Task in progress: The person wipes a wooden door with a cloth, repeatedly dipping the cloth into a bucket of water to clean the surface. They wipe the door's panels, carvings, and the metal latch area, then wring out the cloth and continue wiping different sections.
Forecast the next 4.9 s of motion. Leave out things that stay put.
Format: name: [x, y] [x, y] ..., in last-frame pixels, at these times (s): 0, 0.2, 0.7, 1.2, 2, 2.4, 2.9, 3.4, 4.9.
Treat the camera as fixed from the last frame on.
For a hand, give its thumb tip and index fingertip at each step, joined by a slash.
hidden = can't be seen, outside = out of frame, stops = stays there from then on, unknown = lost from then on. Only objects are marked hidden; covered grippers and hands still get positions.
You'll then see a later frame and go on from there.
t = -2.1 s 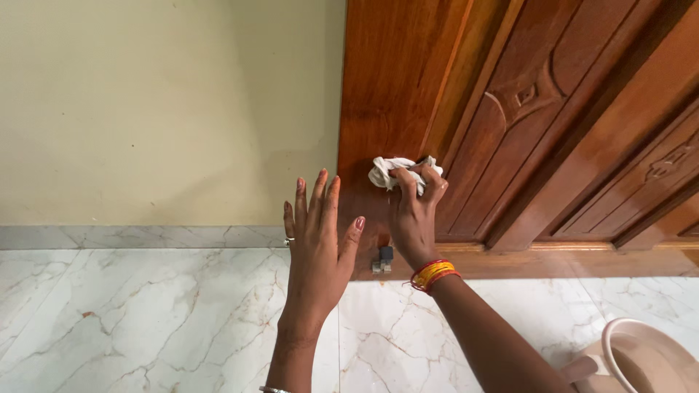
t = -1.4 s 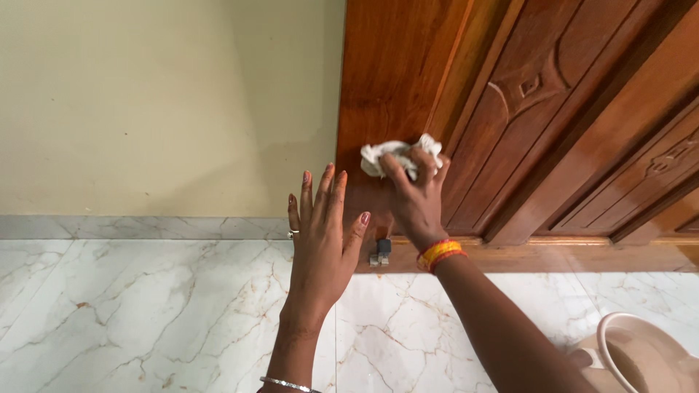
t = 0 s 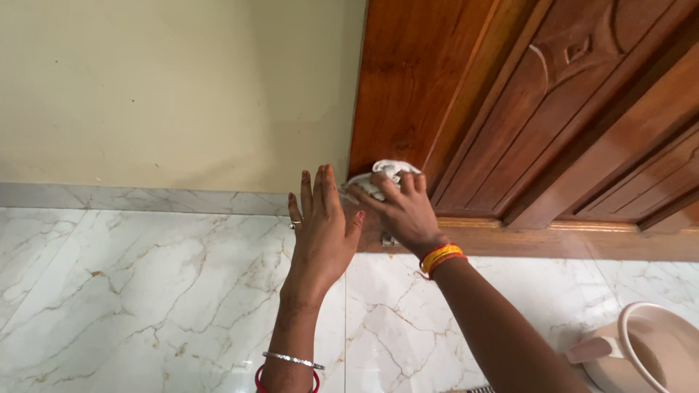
white cloth with maroon trim: [384, 178] [392, 159] [386, 186] [417, 196] [418, 128] [400, 198] [425, 127] [401, 131] [387, 205]
left hand: [361, 213]/[324, 168] [361, 216]/[328, 169] [365, 227]/[326, 185] [367, 226]/[330, 185] [364, 214]/[337, 163] [362, 215]/[336, 164] [360, 221]/[340, 169] [346, 233]/[324, 184] [346, 260]/[330, 222]
right hand: [377, 205]/[351, 188] [392, 184]/[363, 166] [379, 212]/[347, 197] [415, 217]/[391, 202] [408, 148]/[394, 132] [396, 216]/[383, 202] [406, 143]/[396, 126] [388, 153]/[382, 139] [375, 235]/[360, 222]

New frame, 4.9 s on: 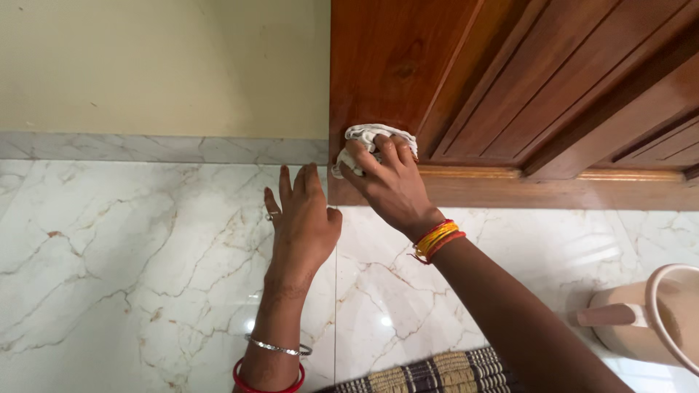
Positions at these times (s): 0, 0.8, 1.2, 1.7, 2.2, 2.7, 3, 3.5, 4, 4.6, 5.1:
white cloth with maroon trim: [377, 146] [401, 141] [371, 169] [379, 153] [405, 126] [444, 18] [392, 129] [466, 133] outside outside outside
left hand: [327, 211]/[308, 167] [334, 213]/[319, 169] [340, 214]/[325, 169] [333, 206]/[321, 160] [337, 178]/[340, 127] [324, 166]/[325, 118] [327, 171]/[326, 119] [416, 181]/[378, 146] outside/[688, 179] outside [688, 297]/outside
right hand: [362, 182]/[344, 167] [382, 175]/[371, 161] [359, 204]/[352, 191] [366, 194]/[351, 182] [395, 147]/[379, 138] [420, 51]/[412, 30] [387, 148]/[371, 133] [490, 121]/[494, 77] outside outside outside

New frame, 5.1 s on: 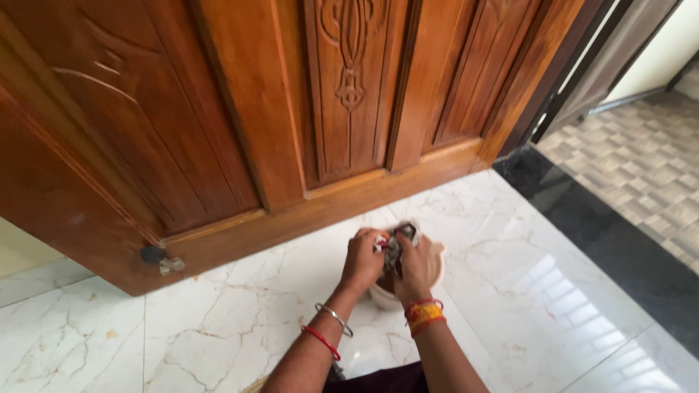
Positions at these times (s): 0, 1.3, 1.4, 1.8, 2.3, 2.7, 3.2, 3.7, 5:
white cloth with maroon trim: [393, 246] [387, 219] [386, 222] [390, 217] [375, 235] [364, 243] [362, 249] [365, 247] [385, 214]
left hand: [383, 248]/[386, 236] [392, 237]/[379, 201] [376, 227]/[378, 208] [374, 216]/[383, 192] [362, 229]/[370, 217] [356, 238]/[349, 229] [348, 249]/[350, 235] [348, 245]/[360, 235] [372, 207]/[378, 197]
right hand: [399, 234]/[403, 228] [394, 224]/[393, 203] [396, 231]/[401, 194] [381, 243]/[390, 220] [381, 266]/[386, 245] [366, 262]/[380, 256] [362, 265]/[373, 257] [367, 264]/[373, 258] [387, 237]/[390, 214]

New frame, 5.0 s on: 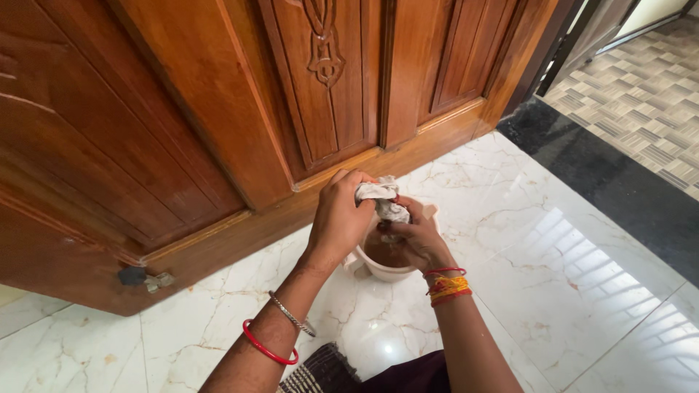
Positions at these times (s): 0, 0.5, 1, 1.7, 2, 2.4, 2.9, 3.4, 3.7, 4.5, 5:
white cloth with maroon trim: [383, 202] [381, 199] [378, 205] [374, 209] [376, 202] [376, 197] [382, 201] [391, 216] stops
left hand: [366, 199]/[372, 185] [354, 197]/[360, 185] [359, 207]/[364, 191] [362, 214]/[369, 200] [361, 210]/[366, 195] [357, 196]/[361, 183] [364, 201]/[371, 185] [379, 222]/[389, 205] [380, 223]/[395, 206] [381, 223]/[402, 209] [381, 223]/[402, 208]
right hand: [389, 226]/[390, 198] [385, 216]/[389, 196] [372, 218]/[379, 199] [383, 216]/[380, 209] [378, 214]/[384, 211] [375, 211]/[382, 209] [378, 223]/[391, 186] [379, 225]/[399, 201] [384, 225]/[392, 198] [382, 220]/[386, 197] [378, 217]/[379, 203]

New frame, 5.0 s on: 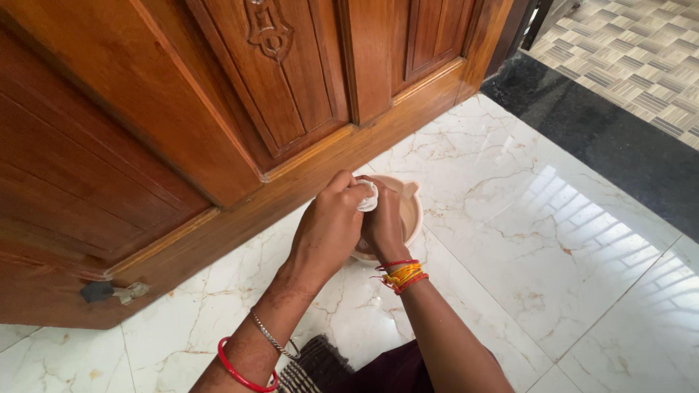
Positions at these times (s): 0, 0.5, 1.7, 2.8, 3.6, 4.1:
white cloth with maroon trim: [367, 198] [364, 198] [301, 177] outside hidden hidden
left hand: [350, 210]/[372, 190] [348, 209]/[366, 191] [252, 197]/[255, 180] outside unknown
right hand: [352, 200]/[352, 186] [349, 198]/[353, 195] [344, 187]/[341, 148] unknown

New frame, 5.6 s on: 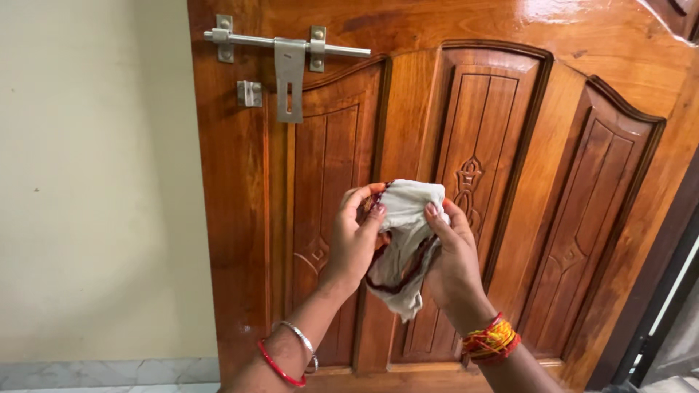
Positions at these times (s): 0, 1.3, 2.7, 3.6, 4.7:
white cloth with maroon trim: [404, 240] [350, 196] [337, 115] [369, 107] [369, 96]
left hand: [383, 204]/[384, 188] [307, 200]/[334, 212] [275, 147]/[297, 103] [326, 183]/[328, 117] [315, 173]/[331, 129]
right hand: [435, 207]/[429, 195] [363, 179]/[366, 182] [361, 139]/[333, 100] [379, 144]/[374, 97] [383, 110]/[360, 85]

